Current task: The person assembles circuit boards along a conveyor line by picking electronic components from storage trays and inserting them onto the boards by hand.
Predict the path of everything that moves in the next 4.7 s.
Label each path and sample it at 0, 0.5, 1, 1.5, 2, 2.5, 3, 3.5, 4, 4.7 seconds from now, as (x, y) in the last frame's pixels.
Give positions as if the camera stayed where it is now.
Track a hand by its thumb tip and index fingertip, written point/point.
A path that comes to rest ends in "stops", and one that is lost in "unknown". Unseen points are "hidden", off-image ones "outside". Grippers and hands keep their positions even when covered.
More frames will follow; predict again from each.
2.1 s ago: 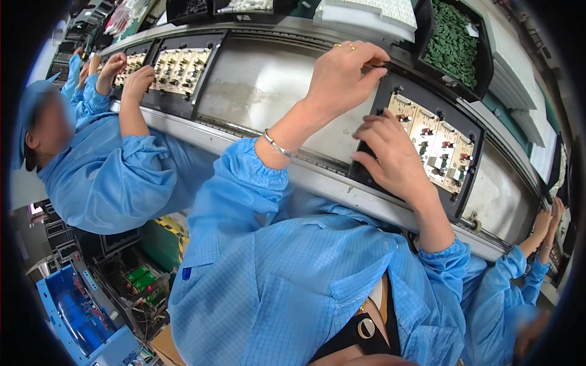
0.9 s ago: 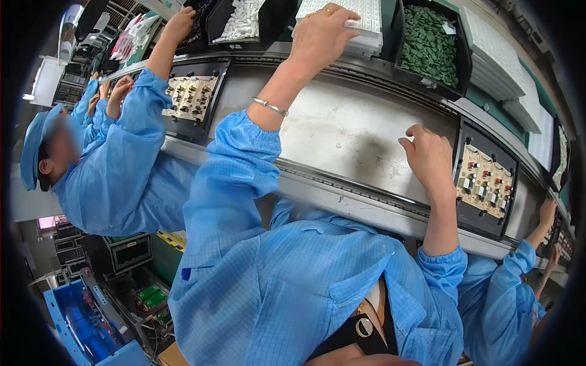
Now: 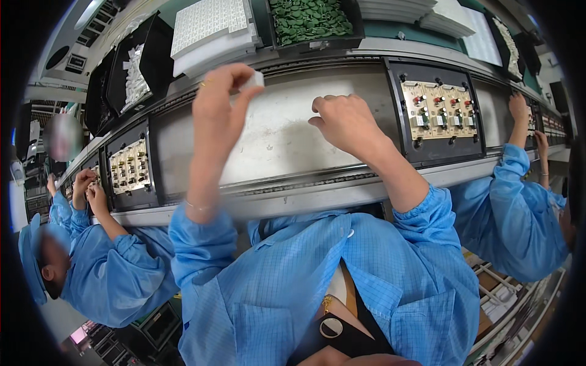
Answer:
small white box components: (255, 81) (266, 102) (267, 104) (187, 156) (173, 189) (179, 191) (173, 218) (135, 178) (139, 170) (141, 172)
green disc components: hidden hidden hidden hidden (293, 16) (261, 80) (158, 153) (160, 158) (154, 167) (149, 163)
left hand: (257, 88)/(247, 73) (273, 107)/(269, 93) (273, 111)/(269, 97) (194, 160)/(183, 150) (175, 191)/(167, 183) (183, 195)/(174, 186) (176, 223)/(170, 211) (138, 183)/(132, 174) (140, 174)/(136, 162) (142, 178)/(139, 171)
right hand: (315, 121)/(323, 117) (299, 70)/(297, 54) (303, 27)/(295, 19) (302, 18)/(297, 13) (299, 4)/(291, 4) (260, 72)/(252, 70) (157, 156)/(158, 147) (163, 162)/(160, 155) (159, 166)/(153, 163) (153, 164)/(149, 157)

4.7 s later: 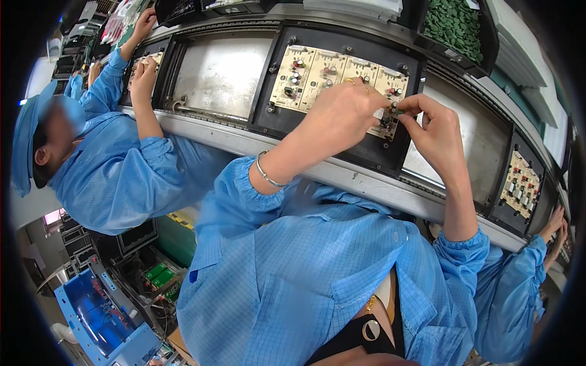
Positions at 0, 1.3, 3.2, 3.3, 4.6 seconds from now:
small white box components: (379, 113) (351, 97) hidden hidden hidden
small white box components: hidden hidden (291, 31) (290, 38) (277, 83)
green disc components: (396, 111) (393, 91) (347, 105) (346, 105) (338, 103)
left hand: (375, 119)/(377, 110) (343, 100)/(356, 86) (316, 28)/(315, 22) (313, 37)/(311, 30) (292, 85)/(299, 75)
right hand: (406, 119)/(402, 106) (406, 101)/(398, 81) (371, 105)/(368, 96) (371, 105)/(368, 97) (389, 69)/(390, 46)

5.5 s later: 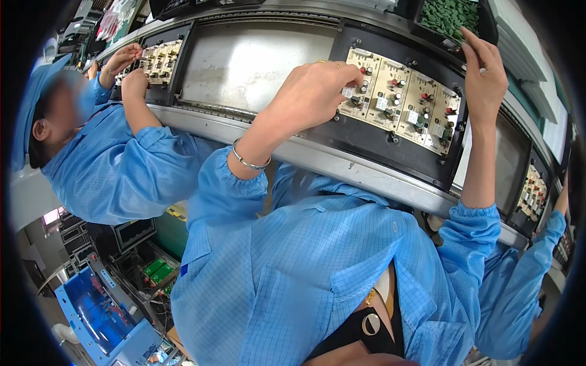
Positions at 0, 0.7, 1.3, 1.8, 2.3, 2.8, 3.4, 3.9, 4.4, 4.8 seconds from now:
black pallet with circuit boards: (399, 101) (399, 101) (399, 101) (399, 101) (399, 101) (399, 101) (399, 101) (399, 101) (409, 111) (456, 132)
green disc component: (462, 38) (390, 104) (391, 107) (401, 109) (401, 109) (401, 109) hidden hidden hidden hidden
green disc component: hidden hidden hidden hidden (448, 19) (447, 20) (386, 105) (384, 108) hidden hidden
left hand: (342, 93)/(355, 81) (369, 46)/(376, 48) (368, 47)/(374, 48) (371, 50)/(376, 47) (369, 48)/(371, 48) (356, 48)/(361, 44) (365, 62)/(370, 59) (359, 59)/(364, 56) (352, 54)/(359, 49) (345, 48)/(348, 43)
right hand: (467, 47)/(463, 34) (407, 111)/(402, 100) (406, 112)/(404, 104) (426, 96)/(425, 86) (454, 19)/(451, 12) (453, 22)/(447, 16) (396, 111)/(393, 99) (391, 106)/(390, 98) (345, 117)/(342, 106) (391, 120)/(393, 120)

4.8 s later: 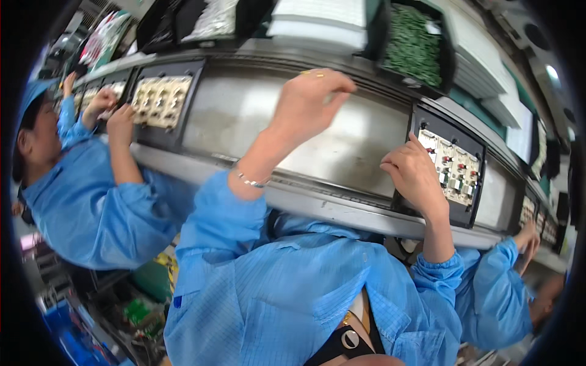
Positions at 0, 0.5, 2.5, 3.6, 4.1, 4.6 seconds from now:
left hand: (342, 95)/(346, 89) (308, 86)/(311, 79) unknown
right hand: (385, 164)/(386, 164) (340, 137)/(343, 133) (320, 142)/(328, 141) (337, 167)/(384, 79) (383, 113)/(407, 15) (492, 136)/(497, 28)

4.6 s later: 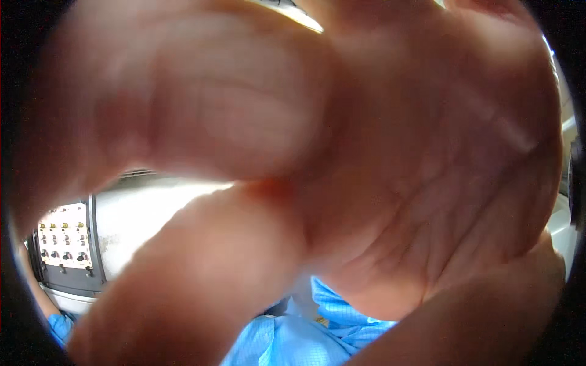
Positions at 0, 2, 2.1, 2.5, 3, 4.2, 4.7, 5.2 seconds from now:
black pallet with circuit boards: (64, 238) (64, 238) (64, 238) (64, 238) (64, 238) (231, 316) (236, 313) (236, 313)
small white box components: hidden hidden hidden hidden (449, 336) (327, 347) outside (288, 355)
green disc components: hidden hidden hidden hidden hidden (350, 248) (326, 250) (315, 315)
right hand: (421, 121)/outside (540, 267)/(539, 257) (533, 292)/(535, 283) (484, 307)/(483, 300) (465, 306)/(464, 301) (353, 248)/(351, 242) (331, 249)/(322, 244) (322, 315)/(311, 309)

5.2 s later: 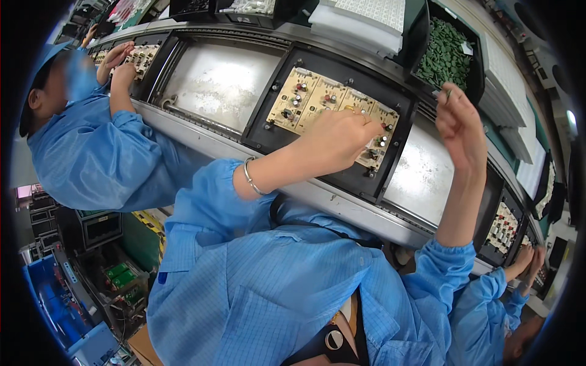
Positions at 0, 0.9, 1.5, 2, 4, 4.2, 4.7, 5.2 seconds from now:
small white box components: (374, 141) (334, 119) (324, 115) (236, 70) (230, 61) stops
green disc components: (444, 94) (368, 137) (355, 133) (245, 48) (226, 59) stops
left hand: (366, 142)/(374, 135) (333, 120)/(341, 115) (314, 115)/(333, 106) (233, 76)/(245, 63) (206, 23)/(207, 16) (199, 8)/outside outside outside
right hand: (454, 92)/(444, 83) (378, 142)/(377, 133) (366, 137)/(366, 131) (259, 62)/(259, 54) (243, 61)/(242, 57) (246, 58)/(246, 52) (254, 43)/(254, 39) (271, 26)/(275, 19)

